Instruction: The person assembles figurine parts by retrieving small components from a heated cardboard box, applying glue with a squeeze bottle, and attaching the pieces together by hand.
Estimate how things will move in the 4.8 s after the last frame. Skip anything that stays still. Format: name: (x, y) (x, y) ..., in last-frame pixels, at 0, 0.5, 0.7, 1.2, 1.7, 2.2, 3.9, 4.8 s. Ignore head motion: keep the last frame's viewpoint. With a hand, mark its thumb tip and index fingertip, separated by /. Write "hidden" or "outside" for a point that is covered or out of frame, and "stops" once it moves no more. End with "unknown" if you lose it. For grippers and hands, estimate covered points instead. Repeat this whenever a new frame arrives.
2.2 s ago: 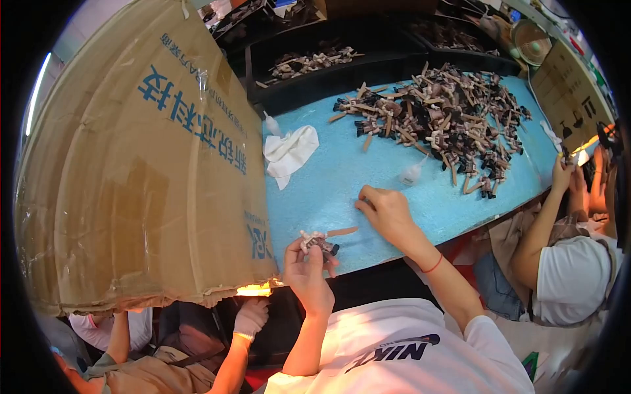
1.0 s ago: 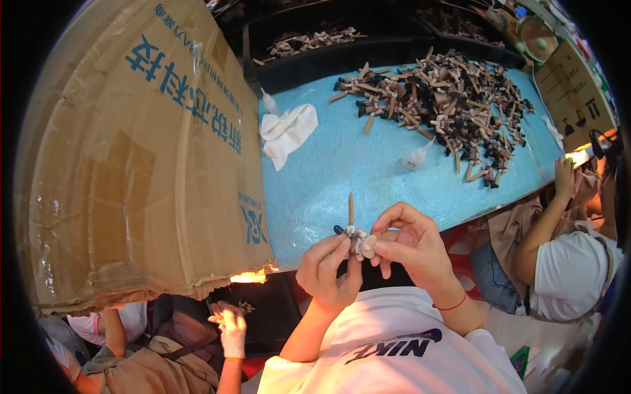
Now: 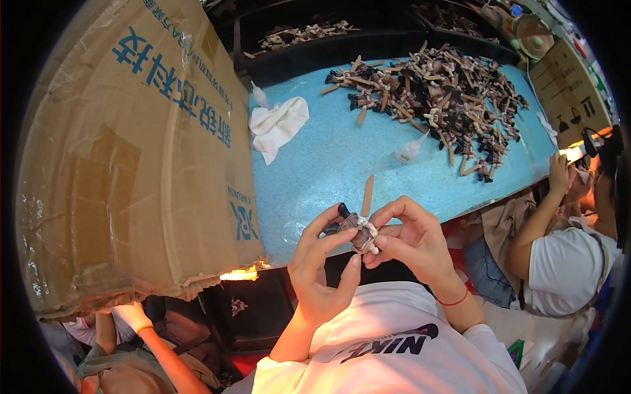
figurine with long tan stick: (360, 231) (372, 237) (371, 233) (369, 225) (361, 221) (377, 234) (392, 244) (399, 240)
small beige collar piece: (369, 244) (378, 251) (377, 247) (375, 238) (350, 225) (365, 231) (390, 258) hidden
left hand: (355, 257)/(351, 231) (370, 259)/(364, 237) (370, 255)/(364, 235) (368, 251)/(364, 227) (339, 227)/(363, 212) (339, 225)/(373, 219) (393, 261)/(389, 228) (405, 256)/(398, 221)
right hand: (376, 241)/(377, 224) (387, 250)/(384, 208) (382, 247)/(383, 202) (382, 236)/(381, 196) (403, 226)/(408, 206) (385, 254)/(391, 228) (399, 256)/(408, 206) (409, 249)/(420, 188)

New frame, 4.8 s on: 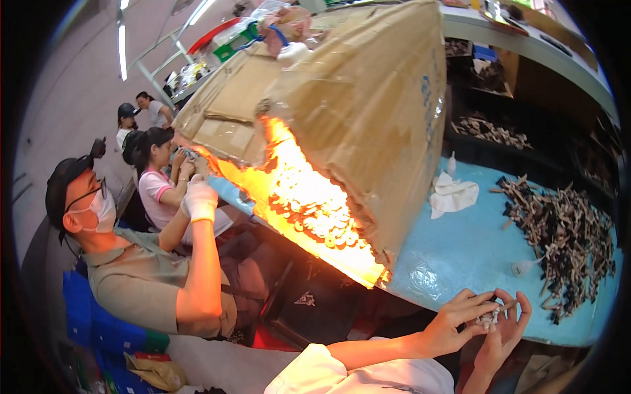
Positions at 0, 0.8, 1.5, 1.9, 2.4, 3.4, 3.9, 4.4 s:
figurine with long tan stick: (488, 317) (492, 314) (484, 300) (479, 315) (475, 313) (478, 306) (487, 294) (487, 281)
small beige collar piece: hidden hidden hidden (471, 305) (472, 302) (477, 302) (480, 302) (486, 286)
left hand: (482, 333)/(497, 303) (489, 328)/(501, 299) (471, 300)/(488, 294) (463, 289)/(492, 304) (464, 295)/(486, 309) (478, 303)/(493, 299) (480, 320)/(496, 282) (487, 293)/(491, 268)
right hand: (492, 325)/(519, 291) (498, 320)/(525, 285) (493, 328)/(533, 292) (489, 335)/(527, 301) (484, 332)/(509, 302) (479, 331)/(500, 304) (478, 330)/(498, 303) (474, 332)/(494, 305)

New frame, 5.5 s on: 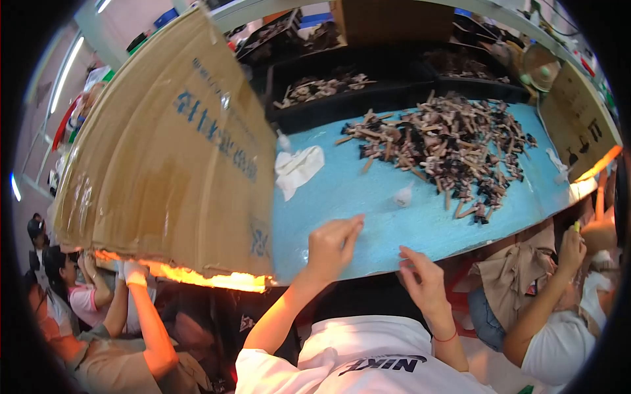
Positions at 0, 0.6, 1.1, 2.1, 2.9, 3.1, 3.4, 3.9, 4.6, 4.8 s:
figurine with long tan stick: (479, 212) (479, 212) (479, 212) (479, 212) (479, 212) (480, 219) (466, 219) (395, 263) (357, 261) (359, 261)
translucent glue squeeze bottle: (403, 196) (403, 196) (403, 196) (403, 196) (403, 196) (403, 196) (403, 196) (403, 196) (425, 233) (438, 273)
left hand: (355, 225)/(358, 217) (268, 284)/(266, 286) (210, 215)/(209, 207) (323, 283)/(329, 275) (354, 263)/(363, 256) (376, 273)/(384, 267) (407, 262)/(414, 254) (390, 268)/(396, 259) (362, 270)/(360, 254) (363, 269)/(358, 251)
right hand: (404, 270)/(403, 251) (411, 249)/(403, 242) (394, 247)/(385, 243) (387, 258)/(382, 254) (473, 220)/(481, 201) (468, 224)/(481, 204) (469, 225)/(472, 205) (400, 282)/(409, 243) (423, 236)/(424, 230) (430, 281)/(437, 267)

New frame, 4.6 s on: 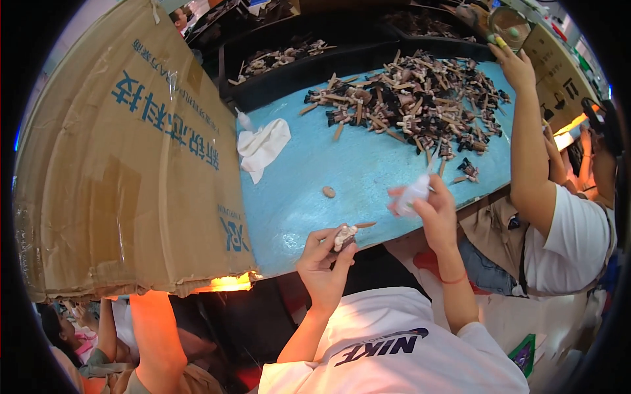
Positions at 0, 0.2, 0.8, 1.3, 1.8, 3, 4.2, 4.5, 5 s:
figurine with long tan stick: (345, 238) (348, 239) (344, 246) (344, 245) (346, 247) (346, 253) stops
translucent glue squeeze bottle: (413, 196) (437, 238) (427, 287) (423, 287) (421, 289) (424, 284) (426, 282) (417, 289) (415, 288)
left hand: (350, 246)/(345, 229) (352, 246)/(343, 228) (346, 252)/(336, 235) (346, 252)/(337, 235) (347, 254)/(339, 237) (347, 260)/(339, 242) (348, 261)/(343, 252) (350, 261)/(346, 250) (349, 262)/(347, 257)
right hand: (411, 200)/(409, 193) (429, 247)/(432, 232) (406, 298)/(427, 274) (403, 297)/(423, 275) (405, 303)/(424, 278) (405, 298)/(424, 274) (407, 300)/(426, 276) (402, 309)/(421, 284) (402, 308)/(419, 284)

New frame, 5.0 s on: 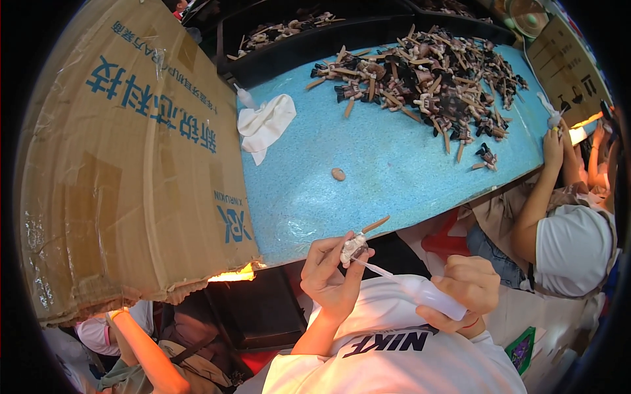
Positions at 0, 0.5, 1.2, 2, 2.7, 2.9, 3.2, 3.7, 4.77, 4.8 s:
figurine with long tan stick: (354, 249) (351, 249) (305, 230) (310, 232) (334, 233) (335, 234) (337, 235) (342, 234) (360, 243) (360, 244)
small beige collar piece: (338, 174) (338, 174) (338, 174) (346, 177) (338, 241) (342, 240) (343, 239) (345, 237) (363, 256) (363, 257)
translucent glue squeeze bottle: (433, 297) (439, 291) (402, 144) (394, 142) stops
left hand: (358, 253)/(356, 249) (356, 254)/(352, 254) (306, 236)/(302, 222) (319, 238)/(312, 225) (329, 242)/(320, 226) (328, 243)/(320, 227) (327, 242)/(322, 227) (332, 243)/(327, 225) (358, 260)/(355, 226) (358, 261)/(355, 227)
right hand: (414, 310)/(434, 285) (416, 298)/(440, 276) (394, 158)/(399, 143) (356, 181)/(351, 177) (352, 240)/(346, 223) (353, 239)/(354, 225) (354, 238)/(355, 219) (356, 241)/(357, 215) (376, 252)/(372, 229) (376, 253)/(372, 230)

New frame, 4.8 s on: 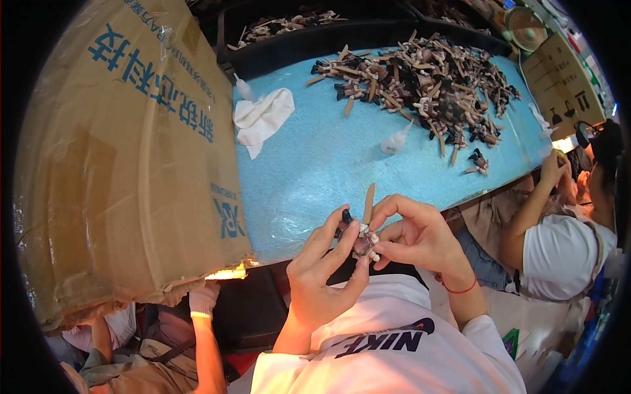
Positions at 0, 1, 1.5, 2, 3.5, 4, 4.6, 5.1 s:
figurine with long tan stick: (361, 241) (357, 229) (362, 232) (367, 236) (379, 250) (383, 244) (381, 232) (387, 225)
small beige collar piece: (369, 253) (362, 238) (352, 230) (360, 233) (385, 262) (389, 256) hidden hidden
left hand: (357, 258)/(358, 224) (350, 243)/(350, 211) (330, 234)/(363, 217) (331, 231)/(363, 229) (387, 262)/(377, 227) (379, 259)/(379, 218) (379, 251)/(378, 212) (389, 242)/(383, 207)
right hand: (377, 250)/(373, 227) (376, 240)/(372, 213) (373, 252)/(378, 221) (379, 253)/(385, 228) (391, 264)/(386, 225) (391, 251)/(393, 204) (388, 242)/(399, 188) (394, 235)/(406, 177)

